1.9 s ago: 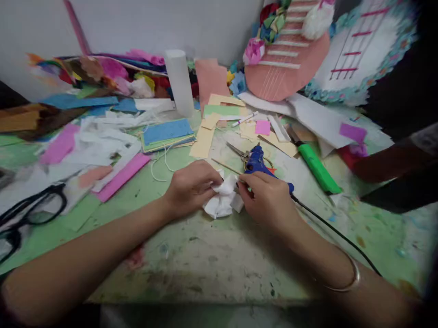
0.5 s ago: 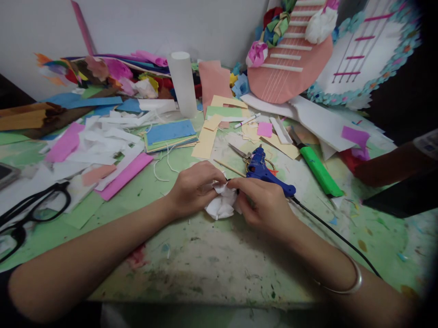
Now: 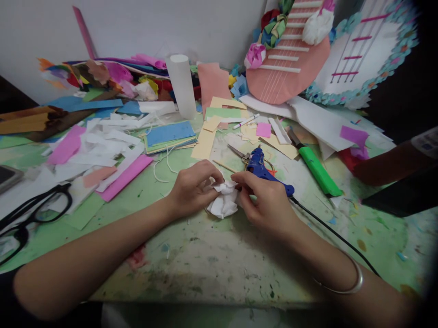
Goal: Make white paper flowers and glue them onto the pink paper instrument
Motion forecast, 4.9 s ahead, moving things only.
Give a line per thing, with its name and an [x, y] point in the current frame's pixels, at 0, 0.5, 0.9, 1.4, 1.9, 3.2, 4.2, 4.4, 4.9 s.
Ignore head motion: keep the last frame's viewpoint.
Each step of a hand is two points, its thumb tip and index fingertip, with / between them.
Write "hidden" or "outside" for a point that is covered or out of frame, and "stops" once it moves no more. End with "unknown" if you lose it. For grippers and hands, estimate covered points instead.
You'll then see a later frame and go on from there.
left hand: [224, 186]/[223, 186] [215, 186]/[224, 185] [209, 195]/[224, 183] [212, 194]/[222, 175] [218, 189]/[218, 193] [214, 190]/[223, 191] [226, 195]/[222, 200] [225, 194]/[223, 196] [208, 183]/[207, 175]
right hand: [244, 190]/[231, 182] [247, 189]/[235, 182] [247, 188]/[236, 183] [240, 188]/[238, 188] [232, 198]/[233, 185] [236, 192]/[232, 184] [232, 196]/[233, 204] [234, 197]/[235, 207] [252, 178]/[253, 188]

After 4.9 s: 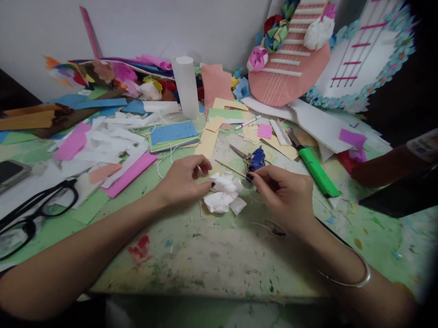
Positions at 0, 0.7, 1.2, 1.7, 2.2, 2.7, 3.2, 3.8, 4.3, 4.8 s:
white paper flower: [224, 193] [224, 194] [224, 195] [213, 200] [212, 201] [212, 201] [215, 202] stops
left hand: [211, 181]/[210, 174] [221, 177]/[223, 176] [222, 174]/[226, 171] [220, 174]/[223, 173] [211, 187]/[218, 185] [211, 192]/[218, 189] [216, 194]/[222, 188] [217, 194]/[223, 188] [213, 194]/[216, 191] [215, 195]/[215, 193]
right hand: [254, 176]/[255, 187] [233, 190]/[227, 182] [234, 192]/[232, 182] [222, 207]/[226, 200] [225, 202]/[224, 195] [225, 202]/[214, 195] [238, 189]/[230, 190] [235, 184]/[227, 189] [234, 186]/[222, 190] [224, 197]/[221, 192]

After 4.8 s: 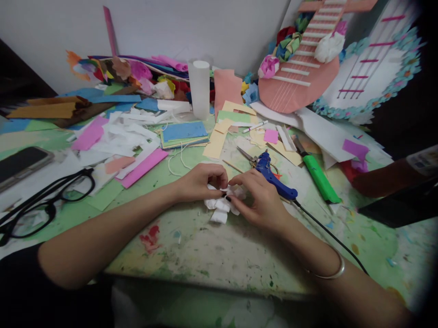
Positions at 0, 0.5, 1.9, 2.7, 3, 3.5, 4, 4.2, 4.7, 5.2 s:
right hand: [232, 195]/[229, 190] [235, 195]/[229, 190] [241, 197]/[232, 194] [240, 195]/[228, 197] [238, 196]/[228, 200] [238, 195]/[227, 200] [237, 195]/[227, 199] [237, 195]/[227, 199] [238, 194]/[228, 197] [242, 192]/[230, 193]

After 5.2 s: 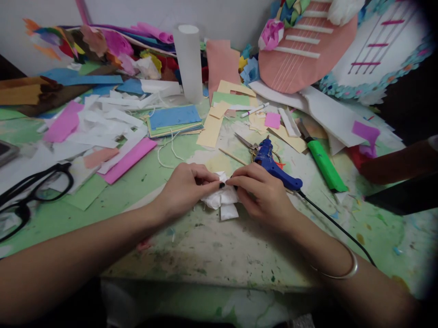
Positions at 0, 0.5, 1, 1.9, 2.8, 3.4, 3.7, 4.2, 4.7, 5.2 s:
left hand: [221, 184]/[222, 188] [220, 191]/[222, 191] [220, 192]/[223, 195] [218, 185]/[224, 186] [221, 178]/[230, 179] [217, 173]/[227, 163] [221, 177]/[223, 182] [222, 188]/[228, 191] [229, 189]/[230, 192] [225, 180]/[233, 176]
right hand: [241, 185]/[227, 186] [242, 184]/[229, 177] [240, 190]/[236, 184] [243, 188]/[234, 183] [247, 185]/[235, 182] [243, 187]/[226, 180] [252, 179]/[242, 180] [247, 184]/[236, 185] [239, 185]/[233, 189] [242, 185]/[230, 185]

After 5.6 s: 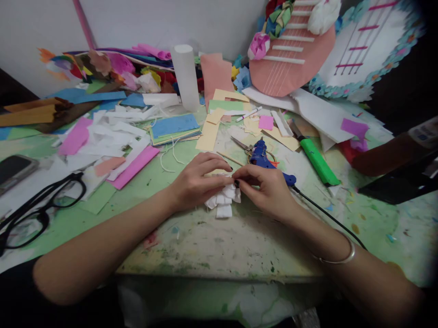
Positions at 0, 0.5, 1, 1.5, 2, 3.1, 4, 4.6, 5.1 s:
white paper flower: [222, 194] [222, 193] [221, 192] [220, 191] [218, 188] [225, 171] [224, 176] stops
left hand: [227, 183]/[231, 185] [224, 178]/[225, 181] [221, 176]/[223, 179] [217, 191]/[216, 191] [215, 196]/[208, 195] [215, 182]/[214, 182] [222, 182]/[223, 184] stops
right hand: [241, 182]/[232, 181] [237, 191]/[229, 186] [239, 192]/[229, 184] [235, 195]/[223, 180] [233, 191]/[226, 189] [248, 173]/[258, 150] [230, 187]/[233, 173] [229, 188]/[229, 172] [230, 188]/[225, 174]

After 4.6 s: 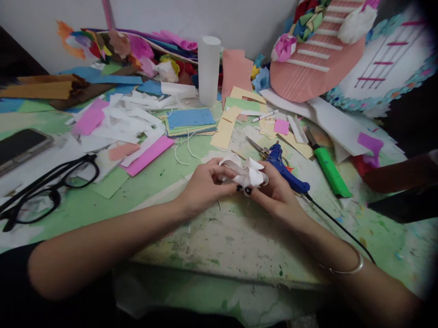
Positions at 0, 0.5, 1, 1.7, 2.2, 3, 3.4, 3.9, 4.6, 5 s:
white paper flower: [242, 173] [241, 175] [242, 173] [240, 165] [238, 177] [233, 189] stops
left hand: [242, 185]/[241, 183] [243, 183]/[242, 183] [241, 185]/[236, 178] [240, 181]/[228, 161] [236, 191]/[234, 176] [237, 196]/[233, 195] [242, 195]/[232, 196] [240, 191]/[237, 192] [237, 179]/[245, 183] [240, 181]/[249, 193]
right hand: [247, 188]/[248, 172] [248, 189]/[242, 173] [249, 182]/[251, 177] [257, 180]/[254, 165] [252, 183]/[252, 174] [252, 196]/[245, 175] [246, 194]/[244, 194] [244, 188]/[245, 188] [242, 185]/[242, 187] [242, 182]/[241, 184]

